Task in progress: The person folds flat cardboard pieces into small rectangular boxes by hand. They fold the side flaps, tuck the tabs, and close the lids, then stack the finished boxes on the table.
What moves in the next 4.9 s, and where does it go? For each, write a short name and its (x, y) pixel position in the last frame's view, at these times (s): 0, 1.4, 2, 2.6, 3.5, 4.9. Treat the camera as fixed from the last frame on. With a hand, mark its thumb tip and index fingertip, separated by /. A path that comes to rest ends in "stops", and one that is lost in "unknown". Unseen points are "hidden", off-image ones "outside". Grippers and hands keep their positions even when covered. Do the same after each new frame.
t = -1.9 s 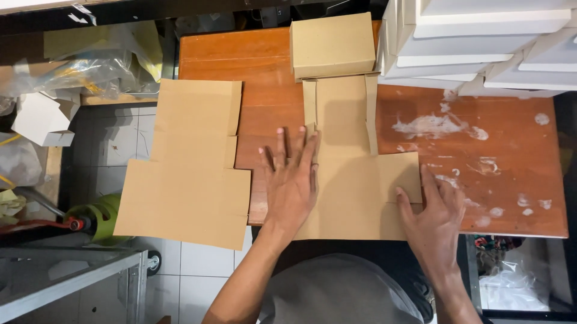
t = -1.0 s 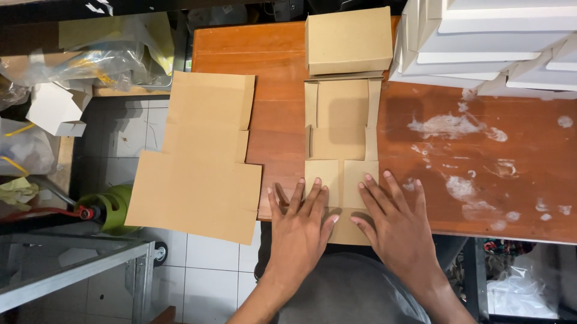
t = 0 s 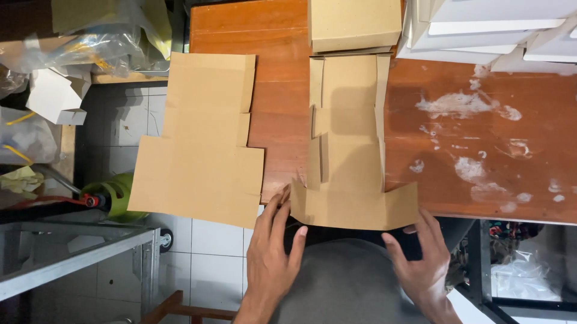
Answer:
brown cardboard box blank with creased flaps: (349, 146) (345, 137) (347, 127) (347, 121) (347, 120) (344, 137)
left hand: (301, 227)/(291, 201) (314, 210)/(330, 193) (326, 181)/(318, 165) (328, 160)/(324, 145) (308, 152)/(307, 114) (343, 222)/(335, 193)
right hand: (387, 234)/(409, 207) (362, 211)/(352, 199) (374, 187)/(381, 172) (369, 171)/(380, 150) (384, 168)/(371, 163) (366, 224)/(369, 203)

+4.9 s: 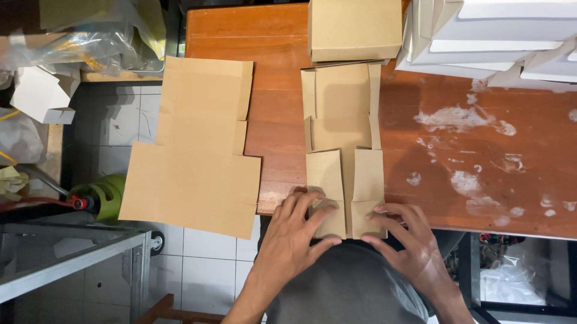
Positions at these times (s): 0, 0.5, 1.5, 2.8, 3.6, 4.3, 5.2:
brown cardboard box blank with creased flaps: (343, 151) (345, 152) (354, 151) (347, 139) (345, 135) (350, 136) (341, 125)
left hand: (342, 238)/(334, 209) (319, 238)/(329, 219) (308, 196)/(305, 168) (314, 169)/(320, 128) (303, 189)/(309, 144) (292, 190)/(293, 152) (302, 132)/(288, 132)
right hand: (364, 239)/(368, 218) (369, 244)/(373, 212) (418, 217)/(443, 197) (416, 188)/(407, 170) (395, 182)/(419, 166) (408, 187)/(399, 178) (380, 204)/(393, 188)

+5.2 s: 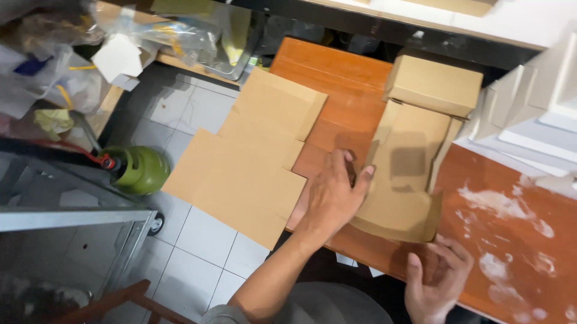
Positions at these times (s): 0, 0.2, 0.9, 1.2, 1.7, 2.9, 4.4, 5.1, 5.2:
brown cardboard box blank with creased flaps: (403, 173) (412, 172) (406, 180) (400, 194) (404, 197) (412, 202) (382, 177) (391, 176) (392, 177)
left hand: (369, 168)/(353, 163) (373, 166)/(358, 147) (366, 181)/(374, 157) (376, 200)/(383, 165) (386, 183)/(369, 144) (381, 172)/(383, 166) (339, 162)/(340, 145) (362, 145)/(354, 126) (368, 148)/(350, 121)
right hand: (417, 256)/(433, 245) (432, 248)/(436, 231) (435, 243)/(425, 222) (429, 254)/(417, 237) (435, 261)/(421, 239) (433, 238)/(421, 221) (421, 236)/(435, 217) (423, 237)/(419, 218) (424, 239)/(418, 219)

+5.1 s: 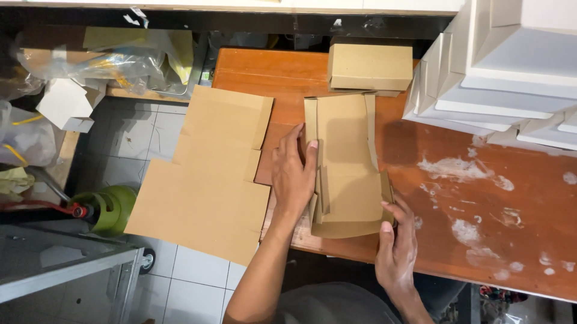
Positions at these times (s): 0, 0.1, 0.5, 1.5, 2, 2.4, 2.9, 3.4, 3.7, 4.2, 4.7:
brown cardboard box blank with creased flaps: (347, 168) (350, 169) (353, 170) (352, 187) (348, 182) (356, 207) (354, 207) (371, 203) (379, 197) (374, 191) (384, 187)
left hand: (312, 144)/(301, 125) (321, 145)/(298, 121) (312, 145)/(311, 125) (306, 161)/(315, 143) (322, 162)/(313, 150) (285, 205)/(314, 189) (307, 250)/(308, 189) (345, 241)/(325, 181) (345, 229)/(332, 171) (343, 220)/(334, 157) (354, 212)/(338, 146)
right hand: (389, 223)/(383, 204) (390, 224)/(383, 204) (393, 225)/(386, 205) (389, 229)/(380, 207) (387, 227)/(378, 206) (385, 227)/(386, 207) (391, 228)/(392, 212) (405, 231)/(407, 211) (409, 232)/(418, 212) (409, 225)/(414, 202) (410, 227)/(414, 198)

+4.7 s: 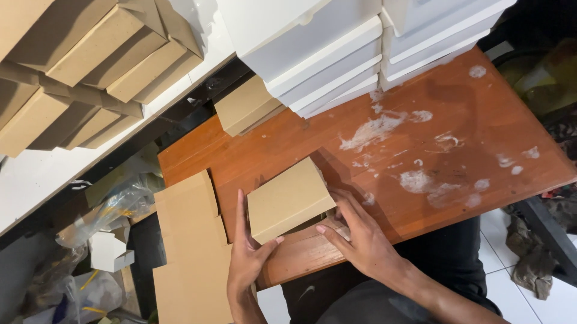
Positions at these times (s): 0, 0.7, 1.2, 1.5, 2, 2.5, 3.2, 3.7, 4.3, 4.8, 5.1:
brown cardboard box blank with creased flaps: (290, 202) (285, 200) (277, 195) (278, 198) (270, 192) (278, 190) (272, 186) (269, 186) (271, 201) stops
left hand: (282, 235)/(240, 190) (278, 235)/(228, 196) (276, 239)/(238, 207) (319, 240)/(234, 213) (298, 231)/(231, 201) (300, 239)/(231, 204) (294, 239)/(232, 201) (290, 241)/(232, 200) (302, 236)/(236, 198) (302, 234)/(233, 203) (300, 228)/(229, 202)
right hand: (320, 226)/(320, 195) (318, 214)/(315, 199) (308, 225)/(297, 192) (304, 215)/(296, 189) (309, 196)/(312, 173) (322, 190)/(336, 161) (312, 193)/(316, 160) (330, 187)/(325, 152) (322, 225)/(297, 215) (305, 236)/(284, 237) (310, 234)/(290, 235)

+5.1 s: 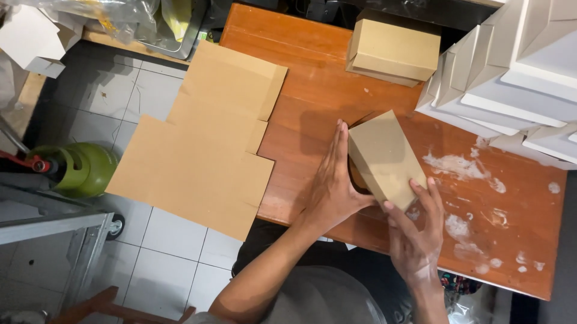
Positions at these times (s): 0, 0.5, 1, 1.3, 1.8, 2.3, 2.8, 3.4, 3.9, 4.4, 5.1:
brown cardboard box blank with creased flaps: (385, 163) (387, 158) (392, 154) (392, 151) (403, 158) (399, 156) (397, 158) (406, 173) (395, 174) (391, 176) (379, 167)
left hand: (390, 201)/(344, 126) (383, 198)/(344, 122) (382, 194)/(344, 121) (376, 174)/(340, 117) (380, 189)/(362, 138) (374, 191)/(367, 149) (370, 187)/(359, 125) (370, 205)/(368, 128) (372, 204)/(369, 133) (367, 216)/(367, 135) (366, 204)/(342, 115)
right hand: (395, 213)/(388, 203) (397, 208)/(389, 198) (399, 204)/(392, 193) (410, 200)/(407, 189) (438, 191)/(459, 188) (440, 167)/(467, 154) (457, 163)/(464, 145) (462, 171)/(471, 162) (416, 155)/(396, 117) (410, 142)/(393, 118) (371, 173)/(365, 141)

